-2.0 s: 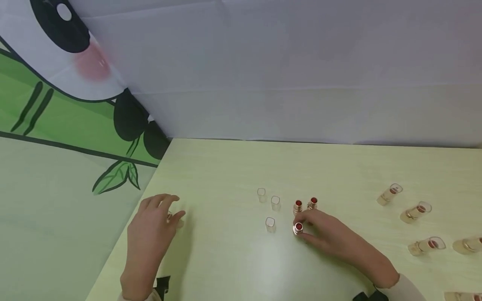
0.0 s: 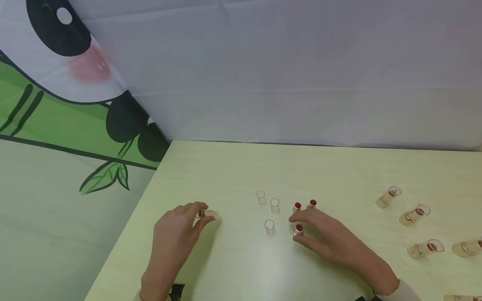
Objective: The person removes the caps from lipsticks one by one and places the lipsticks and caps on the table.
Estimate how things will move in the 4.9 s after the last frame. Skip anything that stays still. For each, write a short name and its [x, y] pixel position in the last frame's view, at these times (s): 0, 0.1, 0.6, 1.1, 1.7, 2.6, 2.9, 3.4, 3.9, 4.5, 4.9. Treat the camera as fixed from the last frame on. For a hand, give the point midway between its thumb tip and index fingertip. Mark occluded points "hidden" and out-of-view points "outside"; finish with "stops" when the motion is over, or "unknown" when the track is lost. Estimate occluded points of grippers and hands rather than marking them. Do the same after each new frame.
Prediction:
red lipstick in gold tube: [206, 215] [213, 215] [226, 215] [251, 211] [274, 216] [284, 220] [285, 221] [285, 221] [287, 219] stops
clear lipstick cap: hidden hidden hidden hidden hidden [274, 221] [274, 221] [269, 220] [267, 219] [260, 213] [256, 211]
left hand: [204, 214] [210, 215] [222, 215] [244, 213] [265, 217] [277, 222] [276, 222] [273, 222] [268, 220] [259, 214] [256, 212]
right hand: [286, 231] [287, 231] [284, 226] [284, 221] stops

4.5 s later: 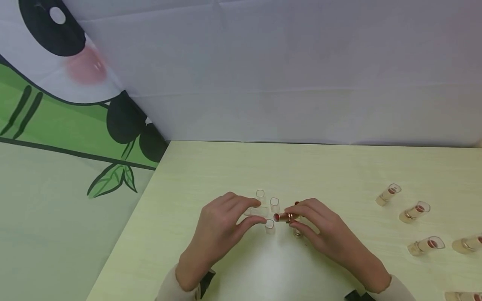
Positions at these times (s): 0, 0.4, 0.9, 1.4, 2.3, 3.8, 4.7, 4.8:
red lipstick in gold tube: [286, 217] [287, 217] [288, 216] [292, 214] [304, 208] [325, 221] [316, 234] [316, 234]
clear lipstick cap: [258, 212] [254, 210] [252, 211] [253, 216] [254, 217] hidden [251, 220] [251, 220]
left hand: [256, 213] [253, 211] [250, 214] [249, 219] [250, 221] [266, 201] [330, 198] [336, 199]
right hand: [281, 219] [281, 220] [281, 219] [283, 217] [294, 212] [313, 224] [339, 215] [348, 214]

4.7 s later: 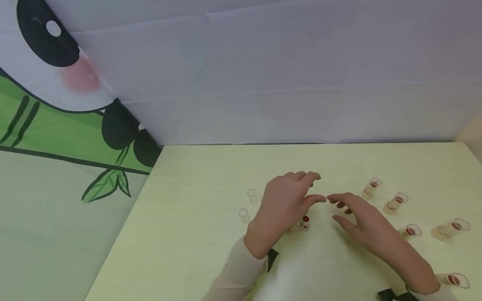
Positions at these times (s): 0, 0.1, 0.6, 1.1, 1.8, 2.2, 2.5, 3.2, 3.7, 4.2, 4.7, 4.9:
red lipstick in silver and gold tube: [369, 190] [369, 190] [369, 190] [369, 190] [368, 193] [372, 192] [377, 189] [368, 197] [347, 203] [320, 210] [305, 210] [304, 209]
clear lipstick cap: [374, 183] [374, 183] [374, 183] [374, 183] [374, 187] [376, 185] [381, 182] [375, 187] [356, 191] [336, 201] [321, 204] [320, 204]
left hand: [314, 190] [319, 192] [344, 198] [356, 198] [360, 197] [362, 196] [366, 198] [357, 206] [338, 208] [318, 211] [300, 213] [299, 212]
right hand: [323, 207] [331, 206] [359, 192] [364, 185] [362, 188] [366, 185] [372, 180] [366, 183] [347, 188] [331, 197] [315, 203] [315, 205]

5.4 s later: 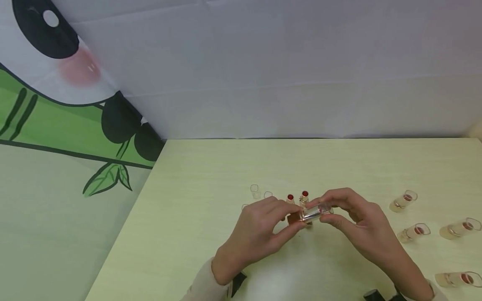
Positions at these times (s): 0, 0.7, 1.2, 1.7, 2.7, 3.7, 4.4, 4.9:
red lipstick in silver and gold tube: [302, 216] [302, 216] [299, 213] [292, 204] [297, 191] [236, 180] [225, 186] [234, 195]
clear lipstick cap: [319, 212] [318, 210] [328, 203] [329, 194] [326, 203] [324, 209] stops
left hand: [296, 218] [295, 218] [291, 214] [283, 206] [287, 196] [230, 182] [221, 189] [228, 198]
right hand: [313, 210] [313, 207] [325, 197] [323, 191] [314, 204] [326, 198] [372, 182] [383, 183]

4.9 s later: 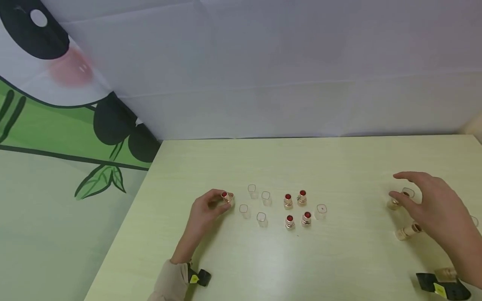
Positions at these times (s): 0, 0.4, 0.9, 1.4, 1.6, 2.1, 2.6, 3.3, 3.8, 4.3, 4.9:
red lipstick in gold tube: [396, 201] [396, 201] [393, 202] [393, 200] [377, 200] [358, 208] [338, 226] [317, 246] [310, 238] [299, 225] [298, 229]
clear slanted lipstick cap: [406, 194] [406, 194] [405, 196] [408, 195] [399, 194] [381, 198] [364, 212] [339, 230] [331, 229] [317, 219] [316, 220]
left hand: [223, 200] [224, 203] [224, 202] [219, 196] [214, 192] [223, 190] [247, 197] [293, 214] [308, 226] [299, 216] [298, 216]
right hand: [382, 185] [382, 189] [381, 192] [381, 185] [377, 186] [359, 190] [349, 205] [326, 221] [317, 230] [311, 214] [309, 215]

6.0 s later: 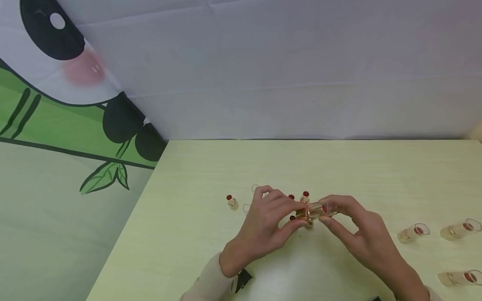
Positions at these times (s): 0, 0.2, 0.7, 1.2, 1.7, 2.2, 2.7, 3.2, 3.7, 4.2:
red lipstick in gold tube: [309, 212] [310, 212] [308, 212] [297, 206] [279, 200] [260, 208] [238, 223] [218, 239] [219, 242] [218, 244]
clear slanted lipstick cap: [325, 209] [326, 207] [330, 207] [341, 204] [343, 198] [344, 196] [341, 206] [327, 223] stops
left hand: [301, 216] [301, 216] [299, 215] [290, 209] [274, 204] [257, 212] [235, 228] [214, 242] [214, 245] [214, 246]
right hand: [313, 212] [318, 209] [320, 209] [330, 204] [334, 199] [335, 197] [332, 206] [317, 223] stops

